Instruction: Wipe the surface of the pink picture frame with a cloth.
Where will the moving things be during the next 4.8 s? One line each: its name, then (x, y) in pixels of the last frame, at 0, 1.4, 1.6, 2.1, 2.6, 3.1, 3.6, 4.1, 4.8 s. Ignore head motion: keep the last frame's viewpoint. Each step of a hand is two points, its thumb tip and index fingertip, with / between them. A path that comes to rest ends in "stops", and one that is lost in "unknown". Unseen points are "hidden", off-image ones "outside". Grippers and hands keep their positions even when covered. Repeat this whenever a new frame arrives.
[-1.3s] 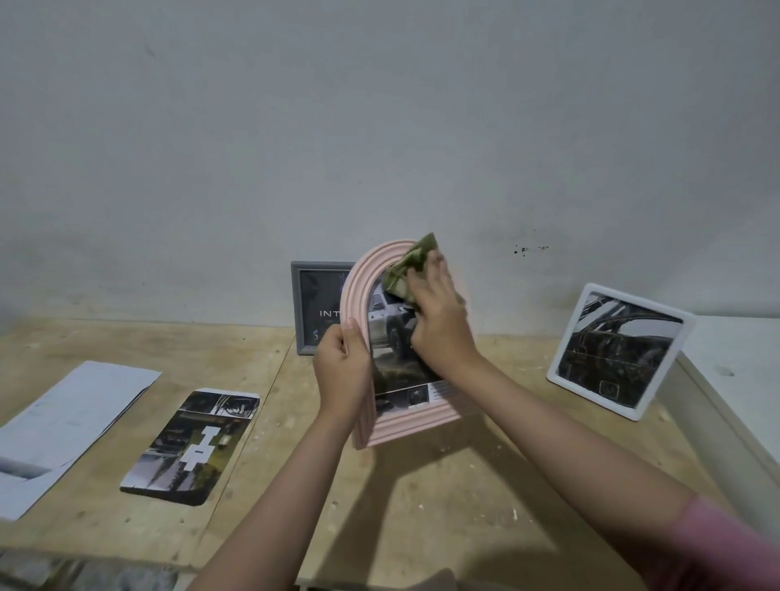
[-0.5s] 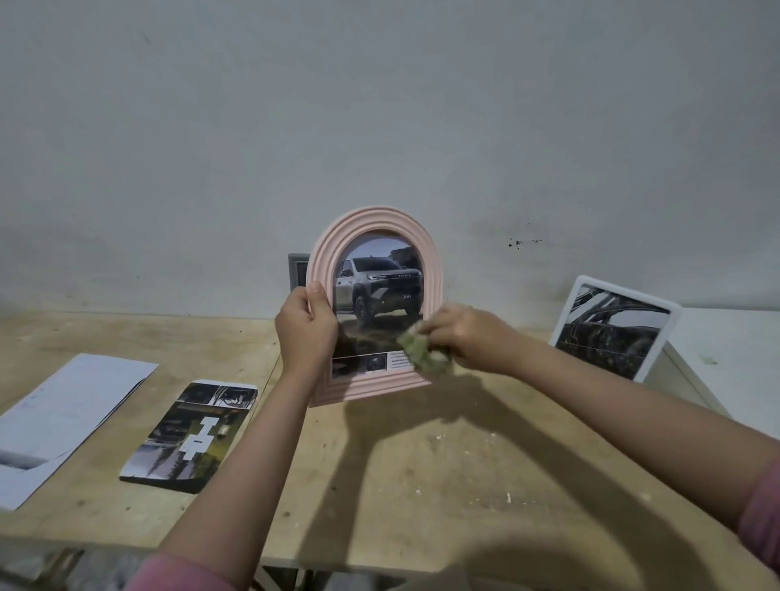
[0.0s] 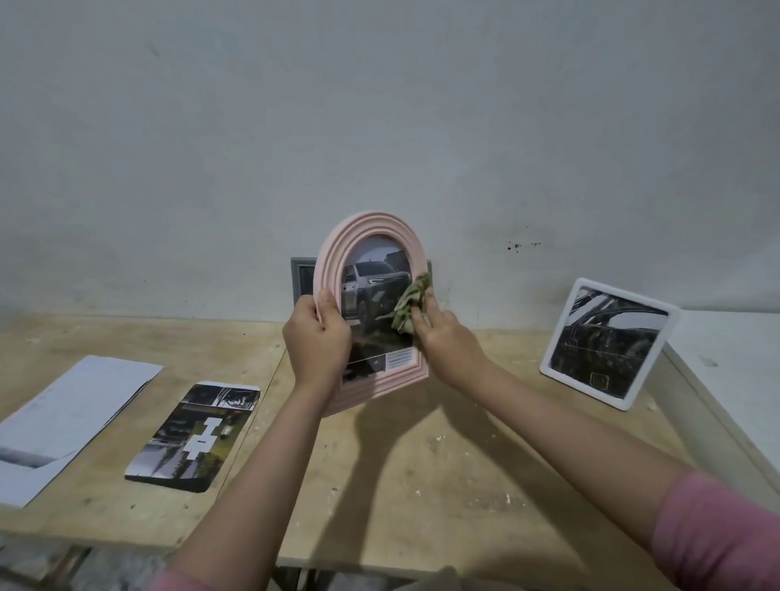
pink arched picture frame: (372, 311) (389, 322) (369, 325) (354, 320) (277, 348) (183, 342) (150, 343) (211, 327) (474, 305)
green cloth: (411, 303) (380, 312) (374, 388) (416, 363) (385, 332) (281, 330) (236, 330) (244, 332) (254, 335)
left hand: (322, 290)/(330, 323) (329, 304)/(336, 337) (308, 310)/(318, 341) (288, 311)/(305, 339) (211, 339)/(226, 365) (124, 338)/(138, 362) (98, 345)/(100, 364) (160, 320)/(160, 339) (427, 301)/(429, 303)
right hand: (440, 349)/(422, 310) (402, 354)/(364, 300) (410, 409)/(370, 397) (435, 402)/(407, 357) (389, 323)/(380, 325) (278, 329)/(277, 323) (244, 345)/(243, 339) (279, 316)/(269, 319) (530, 303)/(516, 306)

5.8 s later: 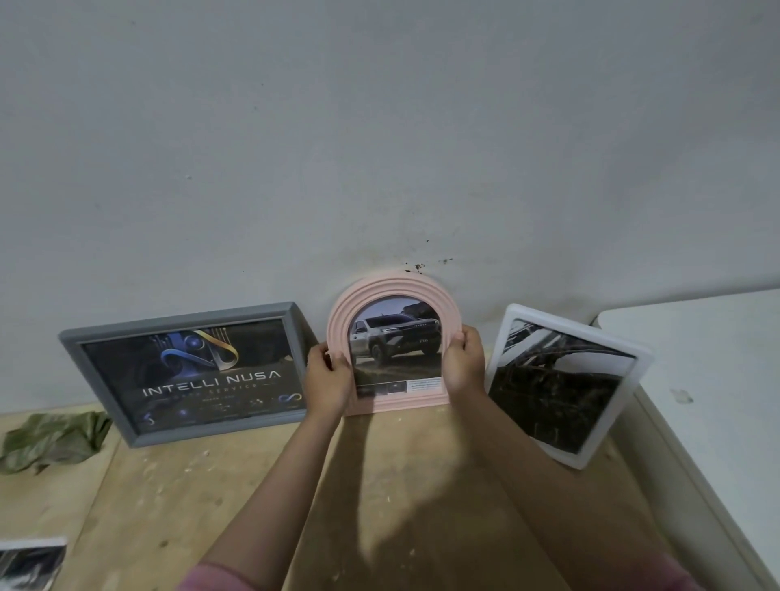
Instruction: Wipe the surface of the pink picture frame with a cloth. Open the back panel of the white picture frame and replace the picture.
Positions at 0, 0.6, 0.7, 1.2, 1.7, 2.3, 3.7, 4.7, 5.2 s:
white picture frame: (565, 385) (565, 385) (565, 385) (550, 385) (552, 402) (329, 548) (232, 531) (354, 574) (354, 580)
car interior picture with taped white back: (565, 385) (565, 385) (565, 385) (550, 385) (552, 401) (329, 547) (230, 536) hidden hidden
left hand: (337, 352)/(334, 345) (409, 381)/(398, 374) (437, 375)/(421, 365) (493, 364)/(496, 352) (482, 383)/(487, 370) (235, 545)/(254, 544) (98, 492)/(180, 509) (260, 583)/(274, 563) (276, 574)/(278, 532)
right hand: (460, 332)/(450, 329) (493, 388)/(489, 373) (538, 402)/(529, 388) (624, 412)/(601, 425) (638, 431)/(615, 442) (408, 522)/(394, 562) (259, 540)/(263, 538) (442, 582)/(427, 579) (440, 590)/(431, 582)

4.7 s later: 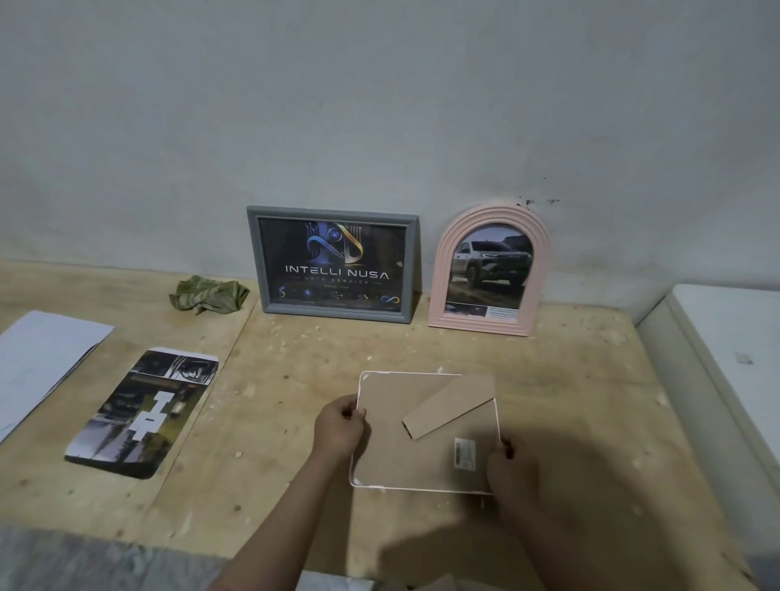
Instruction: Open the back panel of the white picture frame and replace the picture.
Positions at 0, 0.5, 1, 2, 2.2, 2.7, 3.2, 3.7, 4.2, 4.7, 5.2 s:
left hand: (360, 413)/(370, 405) (372, 410)/(373, 387) (377, 384)/(368, 382) (366, 382)/(369, 390) (367, 383)/(360, 394) (362, 409)/(363, 402) (366, 418)/(363, 413) (355, 409)/(360, 401) (362, 406)/(365, 402) (360, 460)/(353, 461) (370, 441)/(354, 437)

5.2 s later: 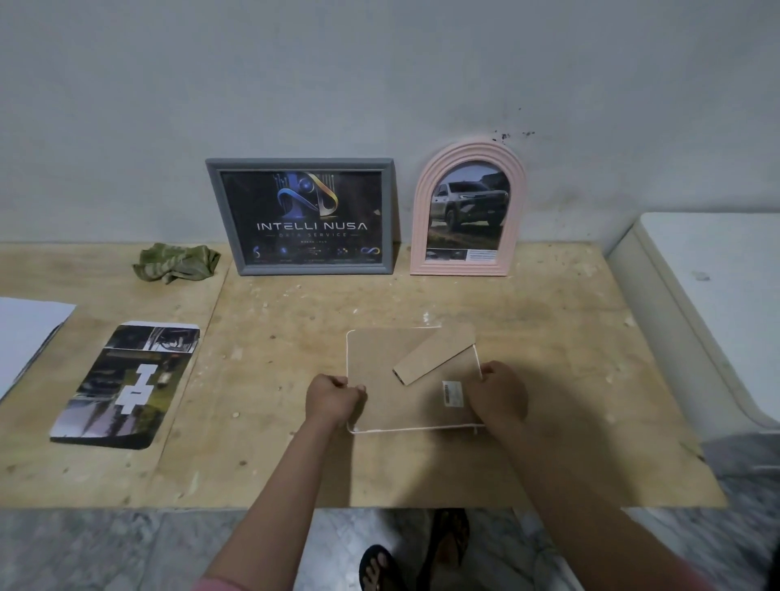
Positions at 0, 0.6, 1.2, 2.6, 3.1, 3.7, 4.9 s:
white picture frame: (414, 379) (417, 390) (419, 392) stops
brown back panel with stand: (413, 378) (414, 387) (413, 384) (411, 389) (409, 388) (408, 383) (470, 367)
left hand: (364, 387)/(349, 386) (349, 390)/(351, 399) (359, 386)/(345, 395) (341, 398)/(338, 403) (340, 395)/(343, 398) (356, 390)/(347, 394) (403, 380)/(401, 385)
right hand: (473, 381)/(471, 381) (475, 389)/(474, 386) (484, 391)/(474, 382) (475, 388)/(485, 388) (479, 397)/(480, 391) (461, 394)/(474, 397) (552, 373)/(553, 360)

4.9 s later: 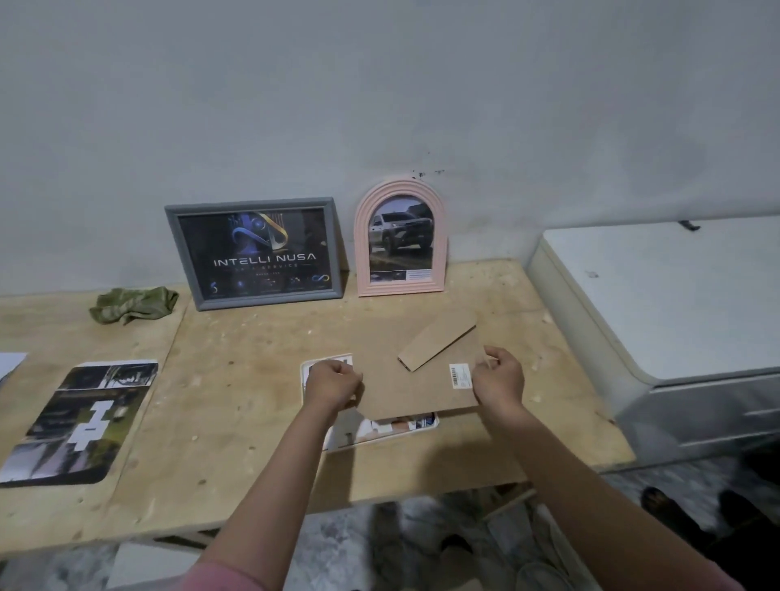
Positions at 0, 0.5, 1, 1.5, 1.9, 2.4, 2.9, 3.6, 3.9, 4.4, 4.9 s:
brown back panel with stand: (418, 366) (500, 378) (498, 382) (522, 382) stops
car interior picture with taped white back: (372, 420) (372, 420) (372, 420) (372, 420) (372, 420) (372, 395) (372, 392) (338, 373) (223, 408) outside outside
left hand: (357, 379)/(353, 381) (456, 388)/(460, 390) (466, 380)/(463, 397) (419, 379)/(407, 380) (378, 402)/(324, 362) (359, 408)/(323, 358) (335, 374)/(325, 372) (291, 402)/(290, 407) (170, 462)/(170, 468) outside outside
right hand: (483, 359)/(485, 349) (575, 384)/(576, 370) (568, 396)/(560, 380) (477, 372)/(468, 354) (396, 384)/(400, 346) (389, 396)/(412, 370) (391, 398)/(413, 347) (367, 327)/(366, 328) (264, 362)/(262, 364) outside outside

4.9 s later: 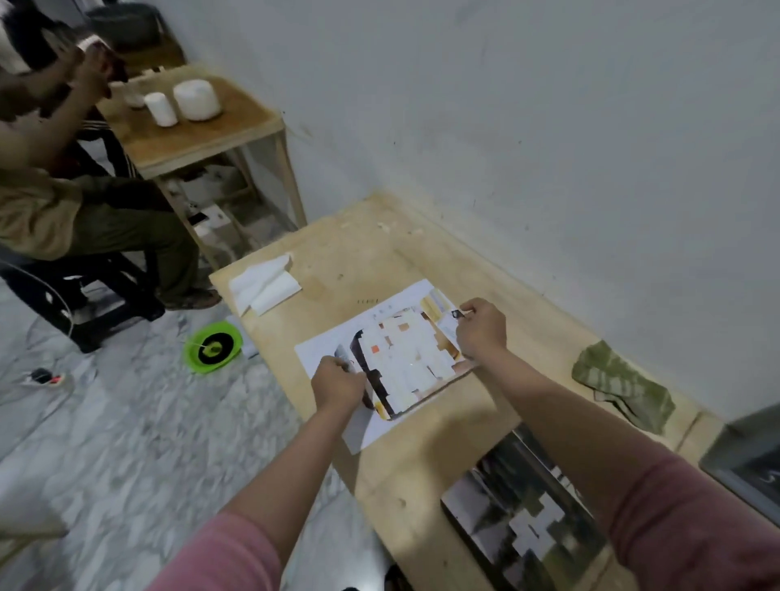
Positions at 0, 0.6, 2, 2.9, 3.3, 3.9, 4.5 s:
car interior picture with taped white back: (405, 355) (402, 344) (416, 328) stops
dark picture with white cross patch: (530, 518) (530, 518) (541, 513) outside outside outside outside
left hand: (355, 376)/(348, 370) (372, 371)/(363, 372) (472, 512)/(473, 532) outside outside outside outside
right hand: (469, 318)/(461, 309) (464, 328)/(466, 317) (617, 490)/(622, 503) outside outside outside outside

